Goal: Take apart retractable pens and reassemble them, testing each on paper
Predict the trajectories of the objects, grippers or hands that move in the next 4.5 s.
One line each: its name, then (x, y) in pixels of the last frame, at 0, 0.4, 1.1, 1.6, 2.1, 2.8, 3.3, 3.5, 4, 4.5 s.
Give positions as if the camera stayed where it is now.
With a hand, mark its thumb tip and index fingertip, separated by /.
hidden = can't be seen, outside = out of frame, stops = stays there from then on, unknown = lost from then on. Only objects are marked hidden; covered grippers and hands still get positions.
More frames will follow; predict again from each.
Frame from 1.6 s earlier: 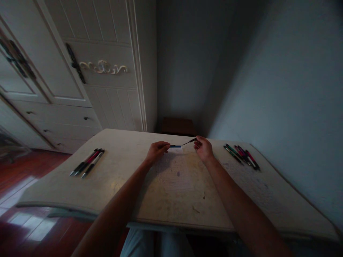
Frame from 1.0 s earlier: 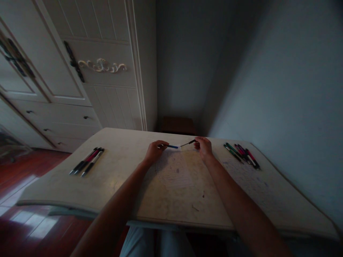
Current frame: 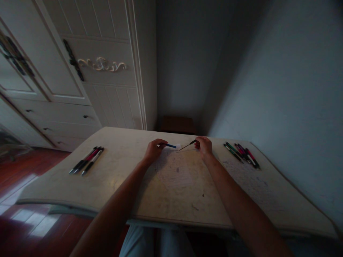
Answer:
black pen grip section: (193, 142) (193, 142) (190, 142) (193, 148) (183, 152) stops
thin ink refill: (184, 147) (181, 152) (181, 152) (181, 151) (178, 145) (181, 143) (176, 145) (173, 146) (168, 143) (163, 144)
left hand: (164, 145)/(168, 144) (166, 146)/(168, 145) (172, 154)/(172, 153) (171, 152)/(172, 152) (167, 145)/(168, 145) (163, 148)/(166, 149) (172, 147)/(172, 141) (169, 146)/(171, 146) (162, 143)/(164, 144) (158, 145)/(160, 146)
right hand: (196, 138)/(197, 138) (196, 138)/(196, 138) (192, 138)/(192, 137) (193, 141)/(190, 139) (186, 139)/(185, 139) (183, 143)/(181, 143) (178, 146)/(176, 142) (176, 147)/(174, 142) (185, 143)/(184, 137) (186, 144)/(184, 140)

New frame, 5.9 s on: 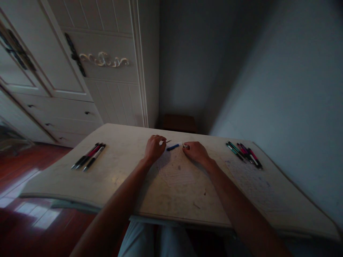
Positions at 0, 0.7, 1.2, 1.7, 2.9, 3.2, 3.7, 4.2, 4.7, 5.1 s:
black pen grip section: (185, 148) (182, 141) (178, 143) (177, 142) (178, 144) (178, 143) (181, 141) (176, 146) stops
thin ink refill: (167, 141) (177, 142) hidden hidden hidden hidden hidden hidden hidden hidden
left hand: (165, 141)/(167, 141) (181, 151)/(178, 145) (175, 145)/(177, 141) (176, 143)/(175, 137) (173, 143)/(172, 147) (172, 143)/(171, 149) (176, 144)/(177, 140) (175, 141)/(176, 140) (176, 140)/(174, 139) (176, 137)/(173, 137)
right hand: (185, 148)/(185, 151) (179, 142)/(180, 139) (183, 135)/(183, 150) (182, 134)/(185, 148) (181, 139)/(182, 150) (181, 139)/(181, 149) (184, 135)/(182, 146) (178, 148)/(174, 153) (173, 149)/(175, 155) (178, 146)/(175, 151)

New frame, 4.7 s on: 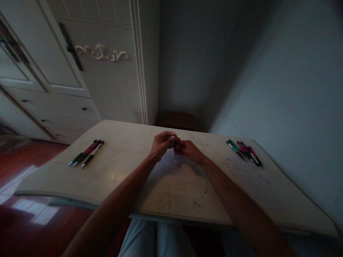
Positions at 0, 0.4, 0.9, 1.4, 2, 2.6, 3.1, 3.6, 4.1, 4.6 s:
left hand: (177, 137)/(175, 137) (177, 134)/(174, 134) (179, 135)/(179, 135) (180, 138)/(177, 137) (179, 135)/(180, 130) (179, 137)/(178, 137) (177, 137)/(177, 138) (177, 133)/(178, 131) (178, 135)/(177, 137) (177, 137)/(176, 137)

